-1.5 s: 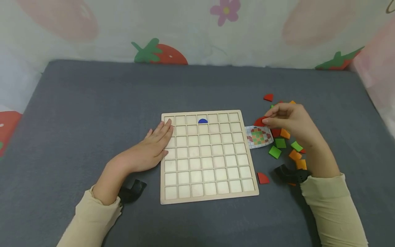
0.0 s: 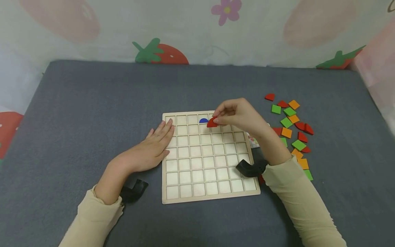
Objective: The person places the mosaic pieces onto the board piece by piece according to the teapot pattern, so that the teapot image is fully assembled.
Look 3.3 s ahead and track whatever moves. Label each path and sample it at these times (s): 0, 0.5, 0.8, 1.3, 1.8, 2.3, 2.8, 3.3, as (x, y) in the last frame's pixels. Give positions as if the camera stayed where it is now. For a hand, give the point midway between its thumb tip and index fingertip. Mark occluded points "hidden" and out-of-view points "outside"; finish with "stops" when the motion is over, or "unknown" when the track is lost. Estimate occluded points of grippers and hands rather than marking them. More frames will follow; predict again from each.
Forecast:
red quarter-circle tile: (212, 123) (200, 124) (195, 126) (194, 128) stops
right hand: (211, 120) (201, 122) (195, 122) (193, 125) (193, 127) (193, 127) (199, 119) (201, 118)

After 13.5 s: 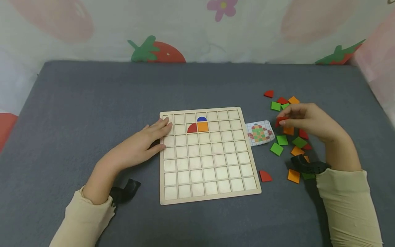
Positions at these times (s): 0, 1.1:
red quarter-circle tile: (281, 121) (271, 119)
right hand: (271, 122) (263, 119)

